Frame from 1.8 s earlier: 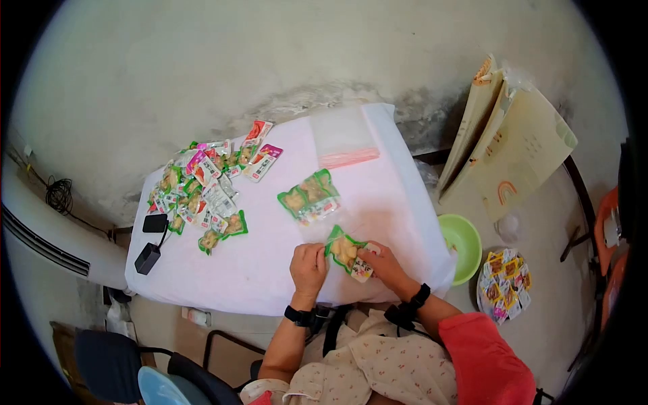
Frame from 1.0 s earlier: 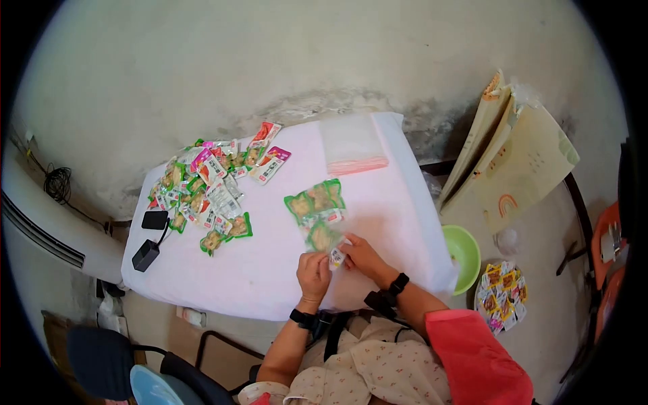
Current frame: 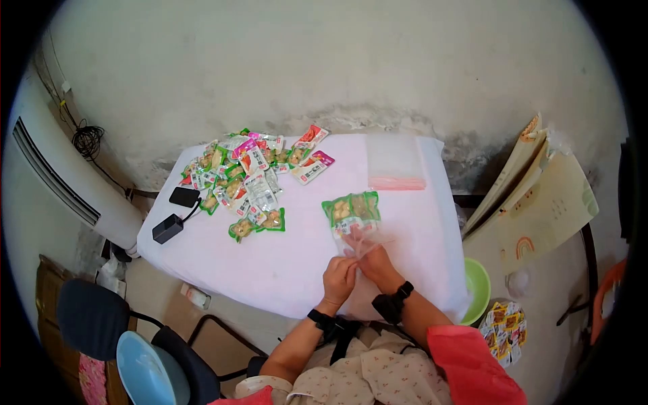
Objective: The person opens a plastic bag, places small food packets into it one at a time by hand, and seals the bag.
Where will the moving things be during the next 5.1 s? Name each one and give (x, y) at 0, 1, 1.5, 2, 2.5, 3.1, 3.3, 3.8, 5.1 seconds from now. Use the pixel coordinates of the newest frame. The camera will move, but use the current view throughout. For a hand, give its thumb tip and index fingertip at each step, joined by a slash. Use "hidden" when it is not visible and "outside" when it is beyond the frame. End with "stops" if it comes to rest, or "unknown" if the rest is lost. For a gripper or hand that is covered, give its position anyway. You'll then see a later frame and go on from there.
clear zip bag: (355, 228) (365, 233) (368, 249) (381, 314) (394, 307) (392, 309) (394, 309) (403, 316) (392, 302)
left hand: (354, 262)/(354, 258) (350, 273)/(357, 264) (321, 230)/(326, 227) (331, 282)/(335, 277) (346, 275)/(347, 272) (338, 274)/(341, 273) (341, 275)/(343, 273) (407, 301)/(408, 289) (349, 270)/(344, 264)
right hand: (357, 235)/(352, 224) (406, 260)/(397, 248) (412, 239)/(412, 238) (435, 277)/(432, 276) (447, 276)/(444, 273) (445, 282)/(442, 278) (445, 281)/(442, 279) (439, 282)/(437, 279) (435, 266)/(436, 262)

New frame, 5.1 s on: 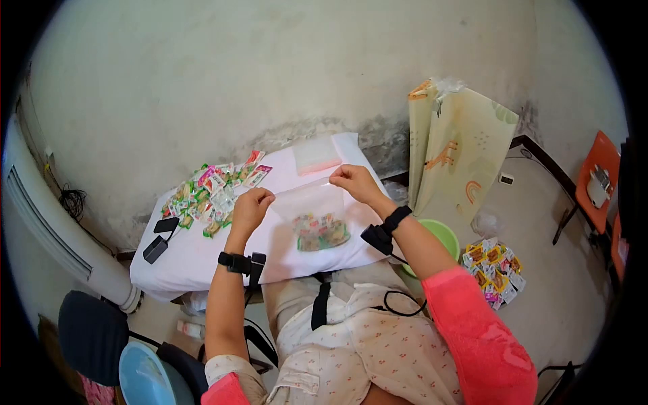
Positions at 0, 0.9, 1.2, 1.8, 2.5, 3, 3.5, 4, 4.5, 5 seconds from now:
clear zip bag: (314, 216) (317, 220) (316, 214) (316, 219) (98, 331) (126, 373) (153, 363) (136, 361) (141, 362) (141, 362)
left hand: (272, 194)/(269, 194) (281, 204)/(282, 204) (277, 199)/(275, 191) (310, 228)/(301, 221) (95, 331)/(95, 330) (116, 373)/(121, 375) (138, 362)/(143, 364) (129, 364)/(130, 368) (172, 274)/(160, 270) (261, 237)/(257, 231)
right hand: (330, 177)/(333, 177) (337, 192)/(338, 196) (335, 185)/(335, 188) (301, 195)/(303, 197) (238, 222)/(238, 227) (243, 235)/(244, 240) (258, 234)/(260, 238) (278, 237)/(280, 240) (305, 231)/(306, 230) (308, 226)/(309, 227)

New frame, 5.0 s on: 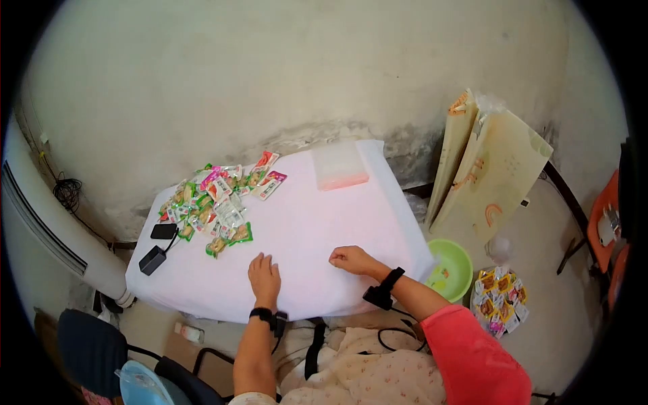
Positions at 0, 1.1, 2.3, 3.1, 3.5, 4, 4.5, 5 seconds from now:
green snack packet: (217, 245) (216, 238) (246, 238) stops
left hand: (275, 264)/(270, 256) (242, 246)/(229, 228) (233, 223)/(240, 220) (263, 241)/(261, 231) (242, 233)/(245, 231) (239, 233)/(234, 226) (212, 229)/(215, 225) (203, 218)/(203, 214)
right hand: (332, 260)/(332, 259) (323, 214)/(322, 213) (321, 214)/(320, 211) (263, 273)/(267, 267) (258, 265)/(261, 255) (255, 275)/(258, 261) (245, 275)/(249, 259) (242, 278)/(246, 261)

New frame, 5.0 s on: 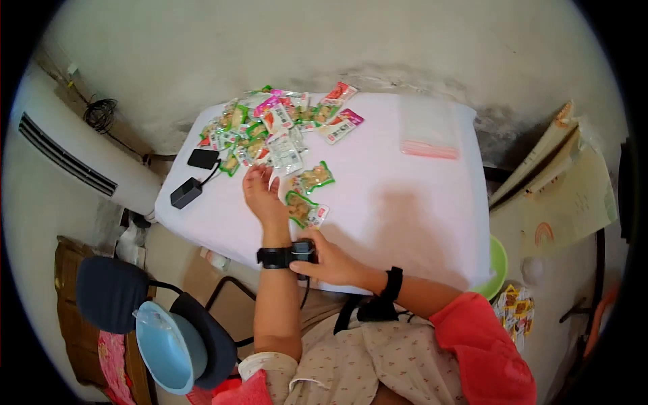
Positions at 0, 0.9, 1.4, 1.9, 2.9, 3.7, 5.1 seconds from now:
green snack packet: hidden hidden hidden hidden (323, 111) (323, 111) (310, 116)
left hand: (253, 169)/(254, 162) (372, 214)/(369, 211) (381, 231)/(374, 224) (376, 227)/(372, 222) (306, 190)/(303, 187) (287, 185)/(287, 181) (257, 193)/(252, 189)
right hand: (294, 260)/(301, 232) (362, 172)/(365, 167) (359, 147)/(355, 152) (332, 172)/(333, 162) (312, 272)/(308, 268) (308, 261)/(302, 255) (328, 111)/(327, 112)

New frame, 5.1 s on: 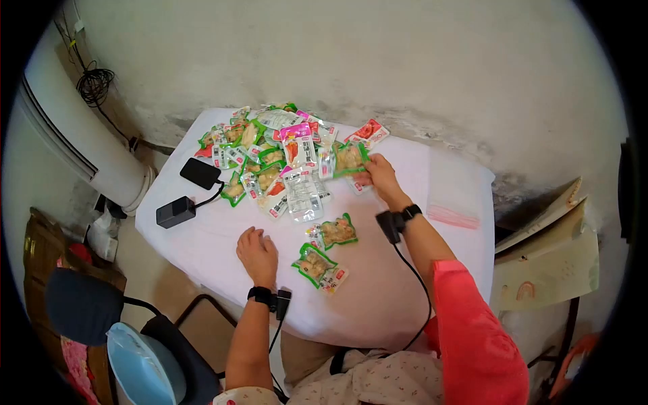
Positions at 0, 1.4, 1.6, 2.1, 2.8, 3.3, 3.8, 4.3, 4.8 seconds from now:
green snack packet: (344, 160) (388, 267) stops
green snack packet: hidden (350, 167) (365, 230) hidden hidden (366, 241) hidden hidden hidden
green snack packet: (267, 178) (267, 178) (267, 178) (262, 179) (262, 184) (299, 197) (341, 280) stops
green snack packet: (270, 157) (270, 157) (270, 157) (270, 157) (270, 157) (270, 157) (270, 163) (275, 150) (354, 251)
pink and white snack packet: (298, 146) (298, 146) (298, 146) (298, 146) (298, 146) (298, 146) (298, 146) (316, 148) (319, 154)
right hand: (363, 157)/(360, 156) (369, 152)/(362, 147) (370, 204)/(365, 203) (275, 170)/(272, 157) (275, 188)/(269, 168) (316, 204)/(307, 187) (274, 180)/(277, 162) (274, 153)/(280, 141) (354, 236)/(346, 231)

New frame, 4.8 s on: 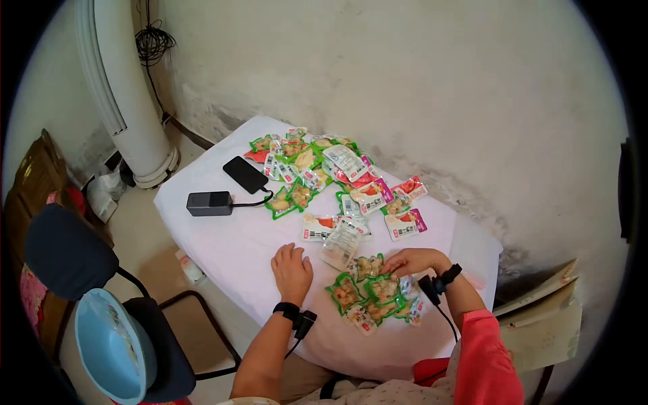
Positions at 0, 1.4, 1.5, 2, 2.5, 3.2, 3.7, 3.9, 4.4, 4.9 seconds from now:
green snack packet: (386, 289) (370, 286) stops
green snack packet: hidden (347, 198) (347, 198) (352, 202) (356, 190) (393, 292) stops
pink and white snack packet: (405, 224) (405, 224) (405, 224) (405, 224) (405, 224) (382, 218) (369, 215) (350, 222) stops
red and white snack packet: (410, 189) (410, 189) (410, 189) (410, 189) (410, 189) (410, 189) (410, 189) (410, 189) (396, 185) (402, 188)
silver snack packet: (341, 244) (341, 244) (341, 244) (341, 244) (341, 244) (355, 242) (333, 217) (325, 213) (326, 214) (319, 220)
pink and white snack packet: (372, 196) (372, 196) (372, 196) (391, 193) (397, 199) (397, 199) (351, 192) (339, 195) stops
white and orange snack packet: (318, 228) (318, 228) (318, 228) (318, 228) (318, 228) (320, 222) (299, 199) (297, 195) (303, 196) (303, 196)
green snack packet: (396, 204) (396, 204) (396, 204) (396, 204) (396, 204) (407, 215) hidden hidden hidden hidden
left hand: (306, 258)/(301, 250) (307, 258)/(302, 250) (307, 258)/(302, 250) (306, 258)/(301, 250) (306, 258)/(302, 249) (348, 261)/(331, 223) (331, 235)/(326, 202) (328, 233)/(320, 200) (337, 252)/(329, 221) (373, 334)/(379, 294)
right hand: (390, 275)/(382, 269) (349, 219)/(347, 213) (345, 219)/(344, 213) (359, 209)/(362, 205) (356, 191)/(369, 175) (397, 228)/(413, 202) (353, 228)/(352, 205) (390, 199)/(400, 183) (382, 193)/(390, 189) (403, 197)/(404, 197)

